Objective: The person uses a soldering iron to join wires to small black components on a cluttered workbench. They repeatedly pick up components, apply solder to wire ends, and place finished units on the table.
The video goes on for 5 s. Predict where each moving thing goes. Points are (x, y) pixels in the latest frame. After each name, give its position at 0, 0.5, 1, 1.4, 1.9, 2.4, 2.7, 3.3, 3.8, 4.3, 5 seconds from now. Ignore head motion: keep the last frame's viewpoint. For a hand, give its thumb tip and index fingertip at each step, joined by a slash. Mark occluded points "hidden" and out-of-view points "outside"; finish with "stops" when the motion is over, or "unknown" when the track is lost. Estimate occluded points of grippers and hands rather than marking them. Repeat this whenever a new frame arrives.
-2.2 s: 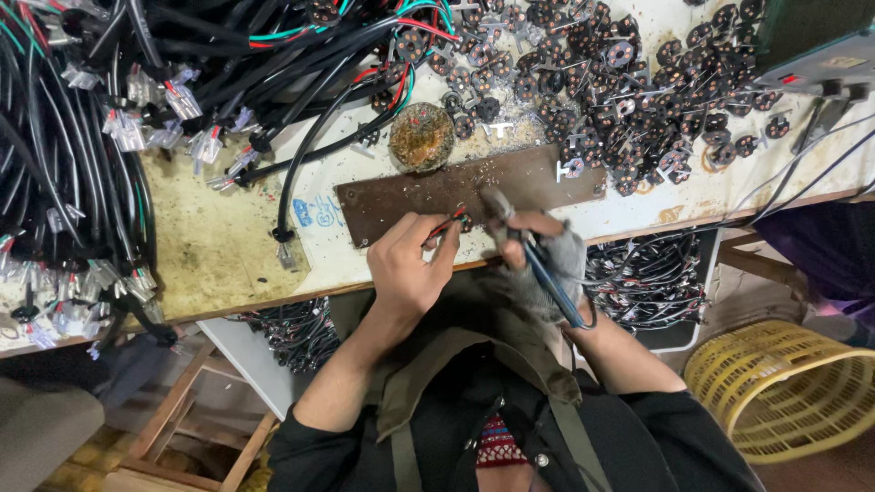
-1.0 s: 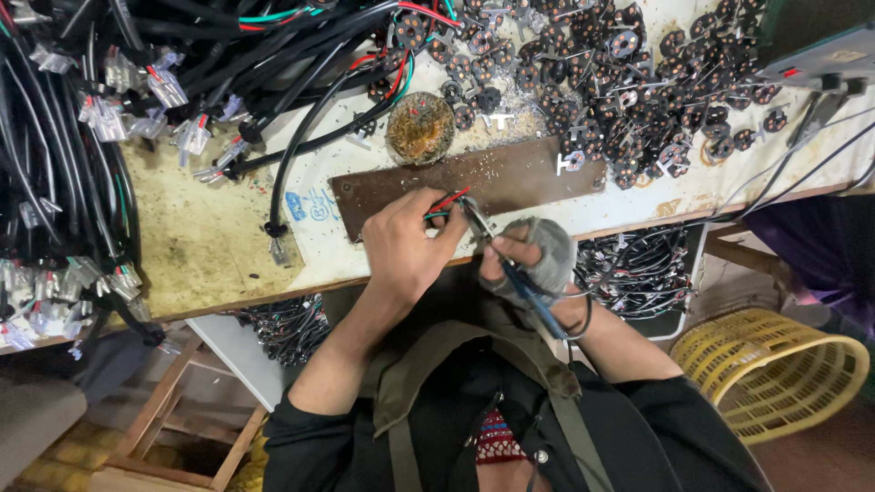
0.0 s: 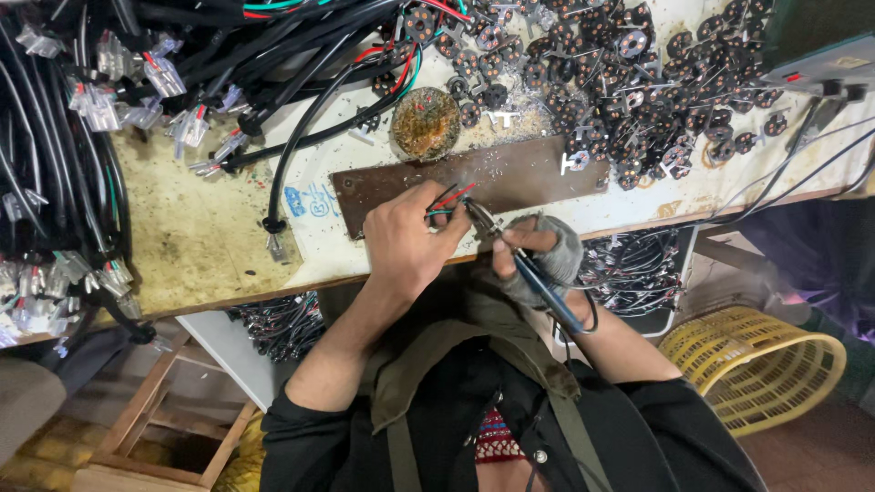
blue-handled soldering iron: (522, 267) (519, 276) (516, 279) (529, 268) (513, 265) (506, 270) (507, 269) (501, 227) (510, 231) (530, 222) (530, 221)
black cable with red and green wires: (436, 208) (435, 207) (434, 206) (434, 206) (434, 206) (433, 204) (431, 205) (432, 207) (423, 213) (423, 217) (431, 231)
left hand: (462, 209)/(446, 208) (462, 210)/(448, 209) (458, 209)/(444, 209) (460, 210)/(444, 208) (458, 208)/(445, 207) (459, 206)/(445, 206) (457, 204)/(443, 206) (453, 199)/(446, 197) (458, 200)/(455, 187) (458, 208)/(453, 200) (460, 215)/(462, 205)
right hand: (509, 245)/(519, 243) (493, 256)/(502, 250) (499, 246)/(506, 257) (508, 235)/(522, 231) (486, 243)/(488, 229) (496, 258)/(468, 238) (493, 267)/(479, 251) (460, 189)/(501, 171) (468, 202)/(506, 192) (479, 196)/(524, 184) (478, 201)/(522, 183)

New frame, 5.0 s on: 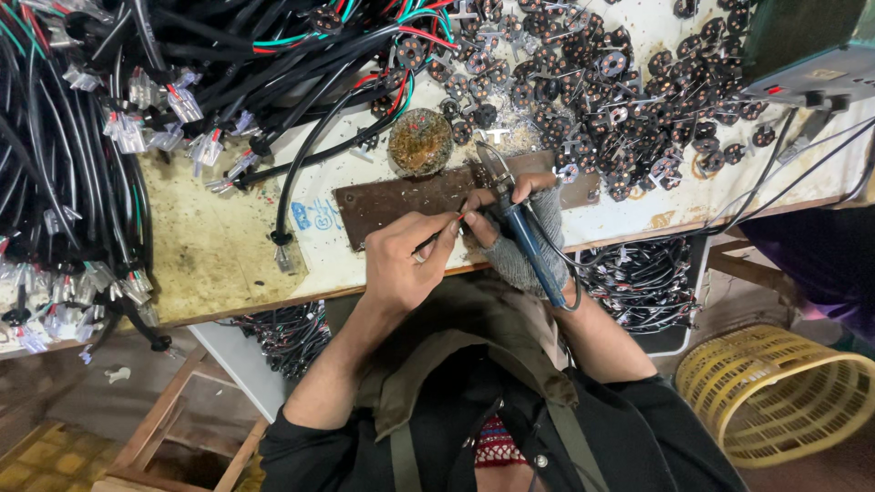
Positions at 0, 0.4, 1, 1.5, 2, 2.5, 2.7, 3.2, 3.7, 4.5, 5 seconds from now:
blue-handled soldering iron: (522, 232) (521, 236) (521, 240) (496, 249) (504, 252) (511, 256) (530, 278) (509, 286) (519, 279) (526, 276) (528, 273)
black cable with red and green wires: (427, 242) (424, 242) (402, 212) (427, 238) (434, 225) (429, 227) stops
small round black component: (463, 223) (459, 222) (487, 222) (458, 218) (457, 222) (449, 217) stops
left hand: (454, 227)/(455, 217) (446, 221)/(445, 216) (427, 194)/(414, 207) (446, 224)/(443, 221) (437, 227)/(435, 226) (446, 222)/(434, 224) (448, 224)/(437, 225) (446, 223)/(432, 227) stops
right hand: (473, 215)/(513, 196) (468, 216)/(510, 198) (467, 222)/(514, 201) (452, 228)/(491, 208) (456, 236)/(492, 210) (483, 236)/(508, 217) (499, 245)/(514, 238) (481, 261)/(490, 256) (496, 253)/(507, 245) (493, 247)/(506, 255) (500, 240)/(508, 232)

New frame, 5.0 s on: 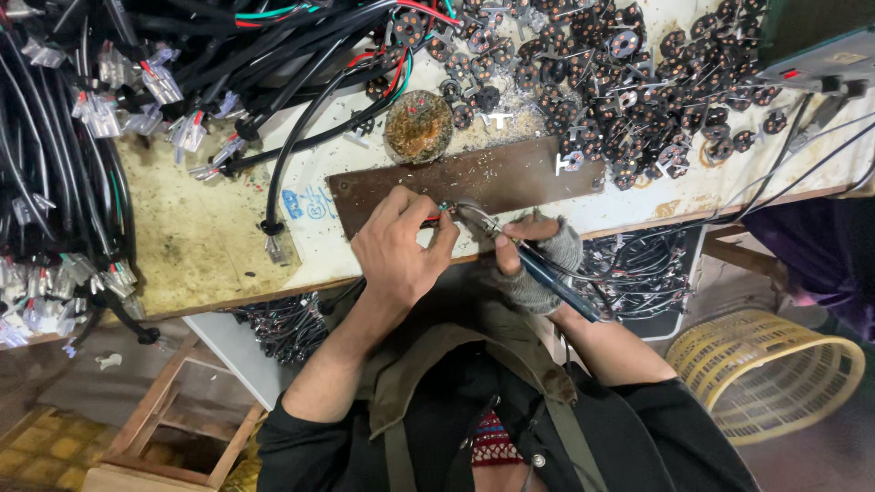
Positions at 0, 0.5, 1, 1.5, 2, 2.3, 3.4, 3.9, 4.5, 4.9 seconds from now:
blue-handled soldering iron: (532, 265) (523, 271) (539, 262) (517, 278) (529, 270) (522, 278) (539, 264) (529, 270) stops
right hand: (503, 230)/(512, 222) (492, 227)/(500, 241) (508, 238)/(521, 234) (495, 242)/(499, 255) (499, 238)/(500, 237) (493, 244)/(497, 243) (499, 240)/(516, 229) (502, 240)/(510, 241) (495, 242)/(505, 239) (497, 237)/(507, 233)

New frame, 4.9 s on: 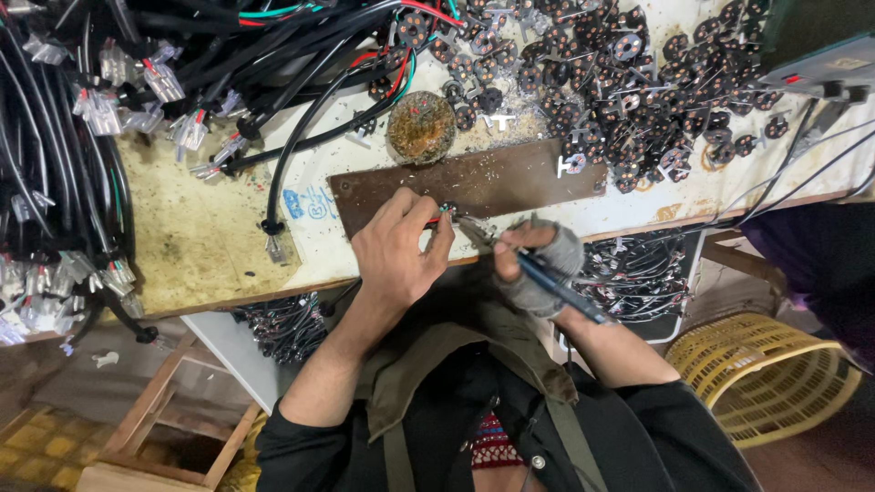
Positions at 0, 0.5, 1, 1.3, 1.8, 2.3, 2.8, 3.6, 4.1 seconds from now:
blue-handled soldering iron: (535, 271) (534, 267) (504, 269) (499, 269) (498, 270) (537, 271) (559, 231) (557, 203) (535, 219)
small round black component with metal T bracket: (574, 163) (574, 163) (574, 163) (574, 163) (574, 163) (574, 163) (545, 169) (500, 179) (497, 182)
right hand: (498, 238)/(508, 234) (508, 239)/(523, 231) (476, 265)/(480, 246) (494, 272)/(464, 259) (498, 277)/(464, 259) (502, 266)/(499, 247) (507, 223)/(505, 198) (498, 191)/(534, 155) (533, 174)/(532, 169)

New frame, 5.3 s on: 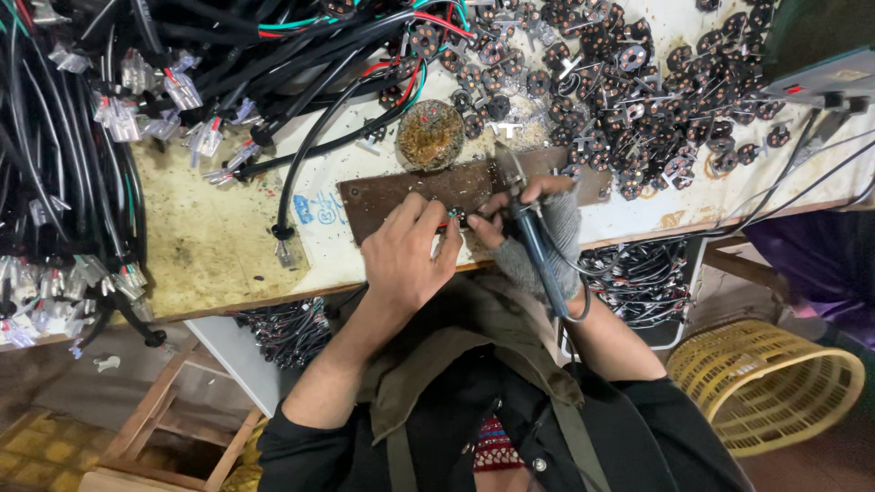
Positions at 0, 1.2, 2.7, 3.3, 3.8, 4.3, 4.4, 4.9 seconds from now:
blue-handled soldering iron: (532, 238) (524, 239) (538, 241) (546, 238) (544, 241) (544, 239) (541, 245) (513, 245)
black cable with red and green wires: hidden hidden (435, 265) (448, 265) (440, 261) (439, 236) (405, 208) (402, 197)
left hand: (453, 223)/(438, 224) (242, 157)/(113, 107) (450, 265)/(444, 269) (476, 254)/(467, 248) (470, 246)/(464, 238) (455, 221)/(448, 219) (427, 194)/(416, 195) (428, 186)/(416, 188)
right hand: (471, 222)/(523, 193) (470, 206)/(523, 190) (489, 228)/(535, 204) (487, 229)/(536, 202) (486, 230)/(533, 204) (481, 225)/(533, 199) (493, 229)/(532, 205) (469, 232)/(503, 208)

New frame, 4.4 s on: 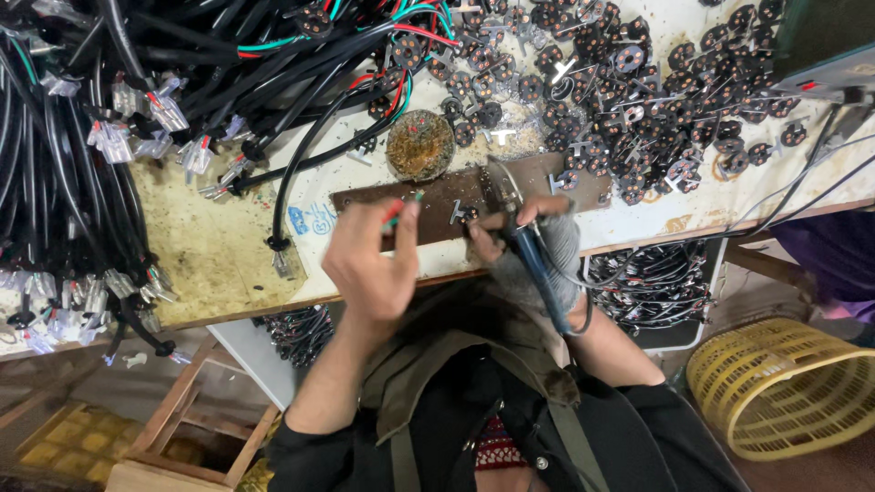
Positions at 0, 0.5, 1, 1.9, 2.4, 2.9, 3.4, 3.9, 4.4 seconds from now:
blue-handled soldering iron: (530, 253) (503, 252) (556, 284) (541, 282) (541, 284) (522, 289) (515, 285) (531, 279) (527, 253)
black cable with red and green wires: (392, 217) (390, 207) (442, 239) (446, 232) (445, 232) (443, 230) (445, 230) (443, 232) (432, 245)
left hand: (414, 204)/(403, 205) (416, 196)/(403, 198) (464, 233)/(455, 228) (464, 229)/(455, 224) (462, 229)/(451, 224) (463, 227)/(452, 223) (464, 227)/(453, 222) (463, 229)/(452, 225) (455, 237)/(449, 227)
right hand: (481, 237)/(522, 211) (460, 239)/(493, 215) (524, 257)/(539, 244) (509, 258)/(519, 252) (514, 254)/(521, 257) (505, 264)/(514, 260) (497, 266)/(486, 256) (489, 267)/(488, 252) (474, 224)/(515, 207)

